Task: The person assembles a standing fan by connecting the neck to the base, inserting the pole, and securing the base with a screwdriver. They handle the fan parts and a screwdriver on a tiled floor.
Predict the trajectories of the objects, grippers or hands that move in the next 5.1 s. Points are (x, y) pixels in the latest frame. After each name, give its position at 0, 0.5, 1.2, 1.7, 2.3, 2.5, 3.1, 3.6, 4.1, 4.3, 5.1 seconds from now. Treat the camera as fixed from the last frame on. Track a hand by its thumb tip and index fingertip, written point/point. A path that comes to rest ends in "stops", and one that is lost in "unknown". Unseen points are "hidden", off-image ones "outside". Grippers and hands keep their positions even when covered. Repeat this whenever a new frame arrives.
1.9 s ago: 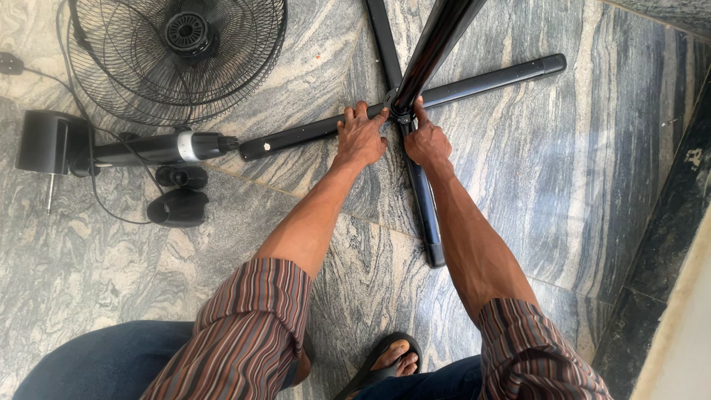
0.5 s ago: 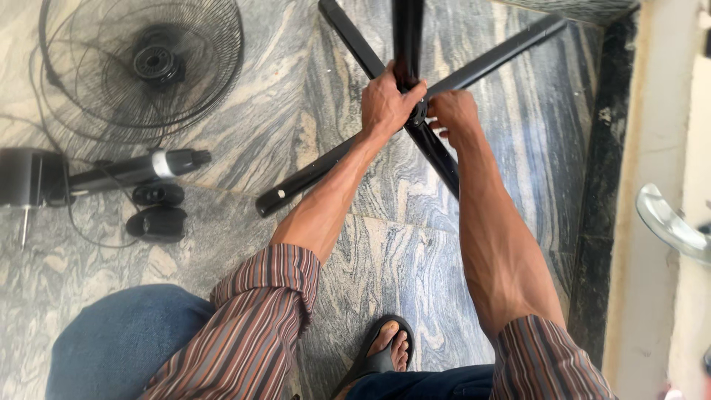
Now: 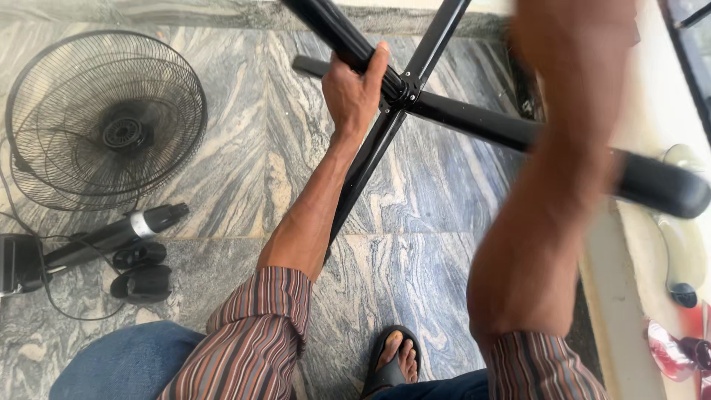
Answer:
black fan stand (pole with cross base): (398, 96) (365, 31) (314, 17) (328, 27) (323, 27) (322, 34) (294, 35) (306, 38) (315, 32) (319, 32) (348, 42)
left hand: (381, 49)/(372, 56) outside/(308, 10) (262, 16)/(275, 19) (268, 19)/(280, 24) (268, 19)/(285, 16) (267, 18)/(281, 9) (245, 13)/(273, 29) (254, 18)/(292, 31) (268, 22)/(296, 29) (275, 28)/(287, 17) (290, 25)/(303, 36)

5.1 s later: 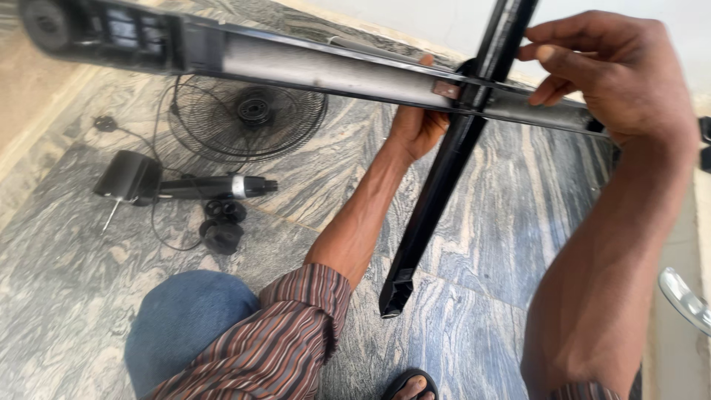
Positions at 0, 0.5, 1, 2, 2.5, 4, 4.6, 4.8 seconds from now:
black fan stand (pole with cross base): (473, 98) (484, 97) (489, 106) (471, 126) (458, 175) (458, 194) (448, 198) (449, 200)
black-handled screwdriver: hidden hidden outside outside outside hidden outside (638, 230)
left hand: (432, 73)/(440, 83) (449, 83)/(457, 84) (435, 72)/(450, 91) (465, 92)/(443, 95) (471, 146)/(444, 142) (470, 197)/(457, 187) (461, 202)/(448, 192) (459, 205)/(450, 189)
right hand: (545, 46)/(537, 30) (549, 54)/(546, 37) (533, 79)/(534, 68) (476, 148)/(463, 149) (451, 197)/(449, 201) unknown

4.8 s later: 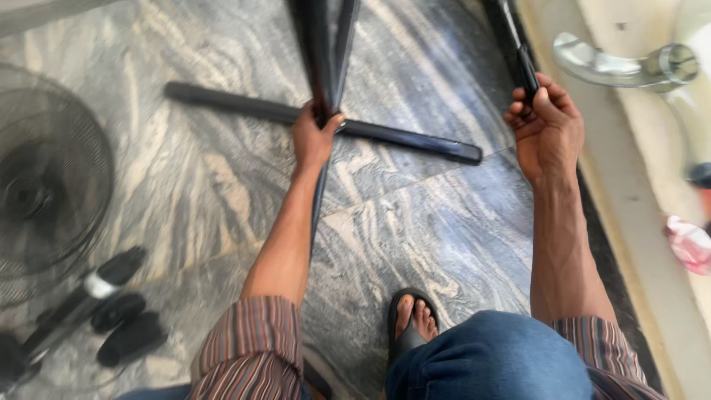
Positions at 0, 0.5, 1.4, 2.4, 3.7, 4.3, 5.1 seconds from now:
black-handled screwdriver: (524, 61) (442, 113) (390, 139) (340, 116) (341, 123) stops
left hand: (342, 118)/(322, 105) (342, 158)/(322, 127) (349, 169)/(333, 143) (351, 173)/(330, 146) (352, 173)/(331, 148) stops
right hand: (547, 90)/(547, 77) (479, 118)/(468, 109) (410, 118)/(415, 120) (354, 101)/(365, 107) (353, 108)/(366, 120) (354, 115)/(360, 113) (354, 114)/(356, 113)

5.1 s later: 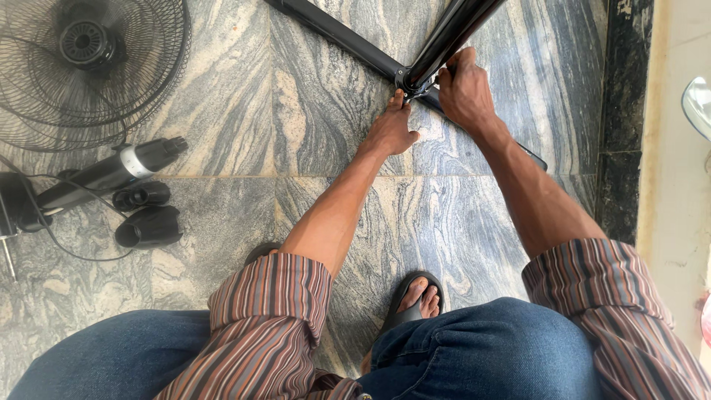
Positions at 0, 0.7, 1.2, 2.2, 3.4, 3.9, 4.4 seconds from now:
right hand: (450, 72)/(452, 71) (449, 66)/(452, 69) (446, 72)/(451, 69) (452, 60)/(461, 66) (447, 62)/(453, 63) (454, 63)/(456, 67) (458, 59)/(465, 66)

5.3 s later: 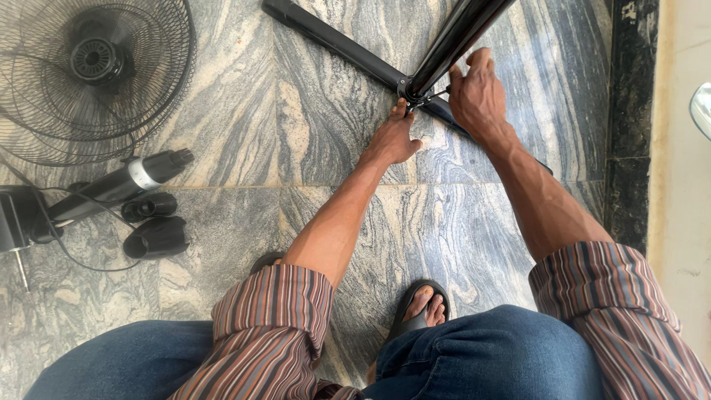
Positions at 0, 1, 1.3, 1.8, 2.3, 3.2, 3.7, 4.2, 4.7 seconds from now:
black-handled screwdriver: (448, 89) (449, 89) (450, 84) (447, 87) (451, 87) (457, 82) (443, 96) (429, 95) (432, 97)
right hand: (457, 70)/(468, 67) (457, 78)/(467, 71) (462, 82)/(457, 67) (456, 78)/(461, 79) (462, 81)/(457, 68) (463, 87)/(457, 80) (442, 101)/(439, 98) (422, 99)/(427, 91) (430, 104)/(435, 106)

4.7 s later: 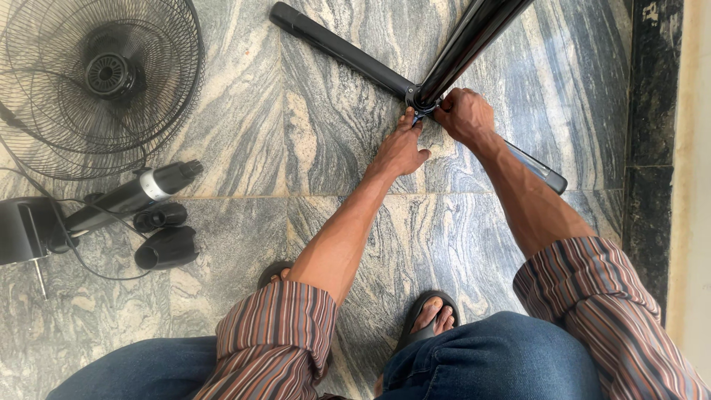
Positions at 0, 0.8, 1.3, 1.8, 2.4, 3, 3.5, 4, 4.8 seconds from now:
black-handled screwdriver: (444, 104) (472, 114) (462, 99) (458, 92) (458, 91) (454, 94) (457, 97) (460, 97) (438, 106)
right hand: (441, 112)/(447, 113) (488, 73)/(481, 70) (472, 77)/(478, 78) (459, 87)/(463, 82) (458, 85)/(465, 87) (458, 90)/(463, 84) (460, 94)/(465, 90) (468, 95)/(468, 84) (442, 113)/(444, 112)

